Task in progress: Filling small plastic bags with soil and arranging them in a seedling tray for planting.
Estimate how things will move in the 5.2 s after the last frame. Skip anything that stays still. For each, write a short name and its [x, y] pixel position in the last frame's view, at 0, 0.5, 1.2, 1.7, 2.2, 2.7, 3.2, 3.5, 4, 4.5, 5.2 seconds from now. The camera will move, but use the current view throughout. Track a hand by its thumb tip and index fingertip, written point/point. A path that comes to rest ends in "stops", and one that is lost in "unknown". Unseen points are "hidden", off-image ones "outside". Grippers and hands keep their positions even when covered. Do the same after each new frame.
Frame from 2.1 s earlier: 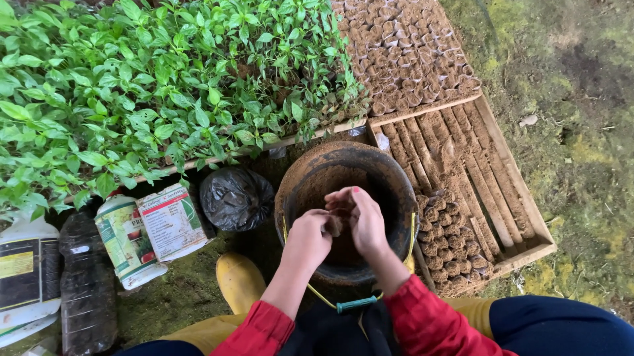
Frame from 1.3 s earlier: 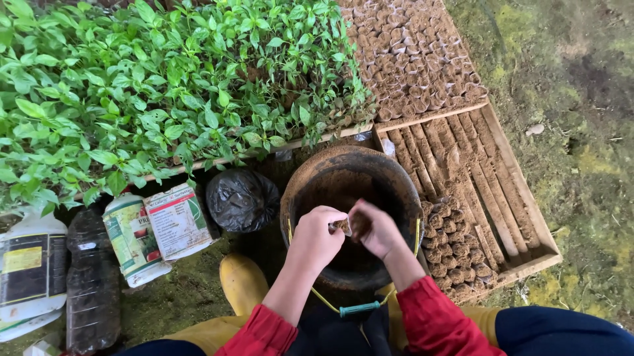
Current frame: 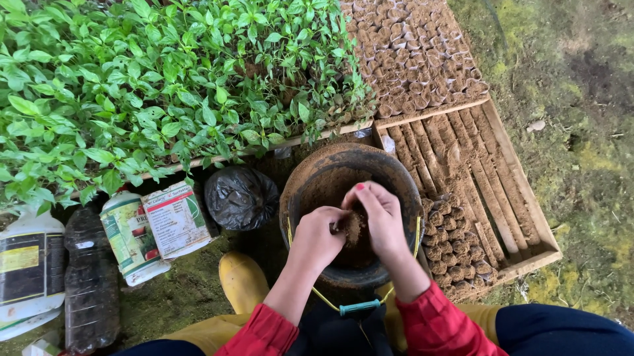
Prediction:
small soil-filled plastic bag: [340, 227] [339, 223] [342, 219] [342, 221] [342, 222] [342, 224] [345, 217] [346, 216] [351, 211] [342, 211] [341, 213]
left hand: [340, 233]/[351, 217] [336, 231]/[348, 209] [336, 228]/[345, 209] [339, 231]/[346, 211] [339, 230]/[346, 212] [343, 232]/[349, 215] [343, 228]/[346, 209] [348, 225]/[356, 205] [344, 227]/[347, 188] [351, 221]/[351, 198] [347, 226]/[348, 203]
right hand: [359, 184]/[346, 204] [338, 216]/[344, 206] [349, 225]/[341, 214] [357, 253]/[353, 250] [382, 176]/[372, 186] [378, 180]/[363, 196] [364, 200]/[357, 187] [350, 209]/[343, 194] [353, 206]/[352, 189] [355, 195]/[348, 182] [341, 253]/[337, 247]

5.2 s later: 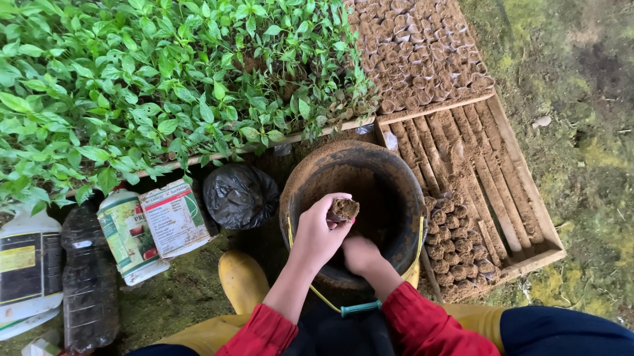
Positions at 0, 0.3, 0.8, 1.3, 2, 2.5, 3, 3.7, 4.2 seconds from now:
small soil-filled plastic bag: [344, 210] [344, 211] [348, 213] [347, 214] [349, 211] [349, 212] [349, 211] [355, 230] [359, 245]
left hand: [350, 223]/[352, 199] [347, 224]/[352, 200] [350, 226]/[356, 202] [352, 229]/[356, 206] [351, 227]/[348, 200] [350, 227]/[352, 203] [350, 227]/[353, 203] [353, 226]/[354, 223] [366, 252]/[356, 217]
right hand: [342, 248]/[339, 242] [352, 249]/[349, 245] [367, 188]/[362, 181] [372, 178]/[361, 181] [356, 186]/[344, 196] [354, 186]/[345, 193] [354, 186]/[346, 192] [337, 205]/[332, 189] [379, 253]/[349, 227]

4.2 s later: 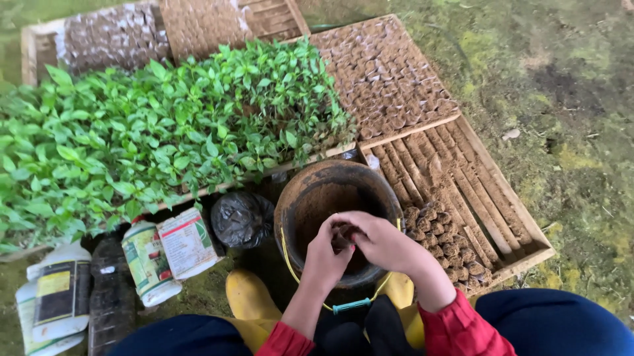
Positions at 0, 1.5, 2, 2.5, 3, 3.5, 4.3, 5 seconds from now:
small soil-filled plastic bag: [342, 237] [388, 211] [390, 209] [392, 207] [379, 215] [381, 214] [388, 217] [400, 208]
left hand: [351, 245]/[341, 219] [298, 293]/[294, 266] [299, 299]/[294, 266] [289, 300]/[288, 262] [276, 271]/[273, 274] [279, 266]/[276, 271] [272, 283]/[274, 276] [273, 287]/[283, 257]
right hand: [354, 237]/[328, 219] [388, 214]/[384, 213] [396, 224]/[378, 209] [403, 210]/[385, 193] [376, 222]/[371, 214] [389, 222]/[372, 207] [403, 219]/[378, 218] [392, 165]/[383, 160]

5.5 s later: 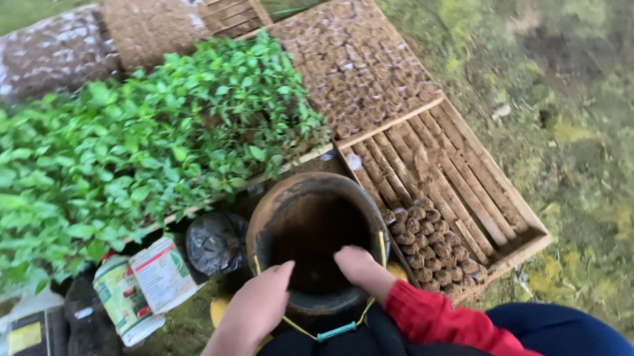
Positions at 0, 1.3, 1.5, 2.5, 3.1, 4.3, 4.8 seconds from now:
small soil-filled plastic bag: hidden [311, 259] [309, 262] [307, 259] [294, 255] [304, 262] [299, 260]
left hand: [282, 298]/[290, 270] [294, 280]/[293, 252] [293, 268]/[295, 249] [295, 270]/[300, 267] [284, 268]/[293, 258] [297, 277]/[304, 262] [297, 268]/[301, 254]
right hand: [347, 264]/[348, 264] [316, 266]/[311, 243] [320, 268]/[310, 247] [319, 257]/[321, 258] [333, 245]/[331, 223] [305, 218]/[300, 221] [309, 216]/[302, 219]

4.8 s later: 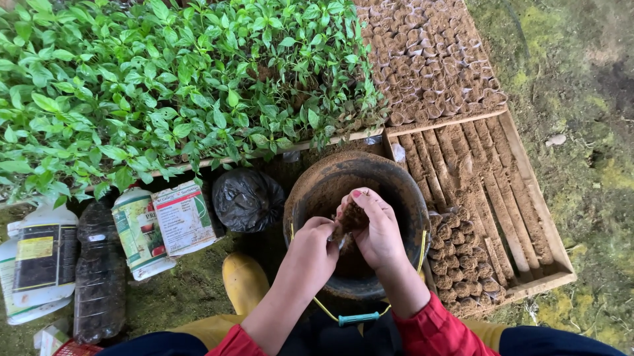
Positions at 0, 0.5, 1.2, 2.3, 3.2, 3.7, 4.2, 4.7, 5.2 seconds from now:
small soil-filled plastic bag: [338, 237] [338, 237] [326, 214] hidden [334, 241] [338, 239] [341, 237] [344, 241] [340, 235]
left hand: [334, 245]/[340, 232] [331, 248]/[338, 235] [323, 239]/[329, 223] [304, 245]/[311, 224] [342, 246]/[344, 237] [342, 249]/[346, 233] [338, 250]/[344, 228] [345, 253]/[347, 233] [343, 242]/[347, 222]
right hand: [360, 196]/[352, 197] [356, 197]/[347, 204] [368, 189]/[358, 199] [337, 228]/[331, 218] [351, 212]/[344, 205] [339, 239]/[341, 231] [362, 202]/[360, 201] [366, 189]/[366, 215] [345, 236]/[345, 222]

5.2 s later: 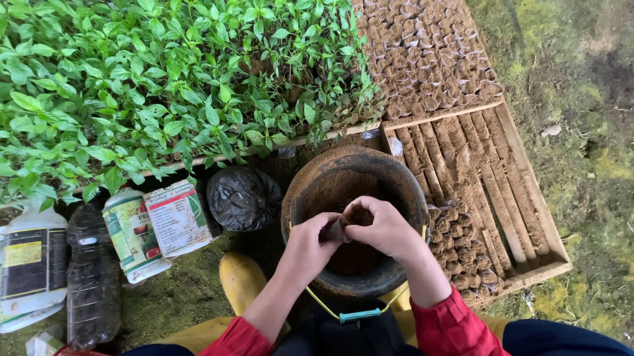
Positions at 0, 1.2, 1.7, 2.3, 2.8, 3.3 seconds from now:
small soil-filled plastic bag: [339, 230] [346, 229] [336, 217] [340, 220] [347, 232] [342, 229]
left hand: [342, 238]/[346, 218] [352, 244]/[345, 220] [351, 233]/[340, 204] [348, 235]/[346, 210] [363, 231]/[356, 216] [353, 243]/[350, 224]
right hand: [344, 231]/[344, 217] [354, 202]/[345, 215] [331, 234]/[329, 224] [359, 199]/[356, 192] [352, 230]/[352, 209] [371, 193]/[359, 215]

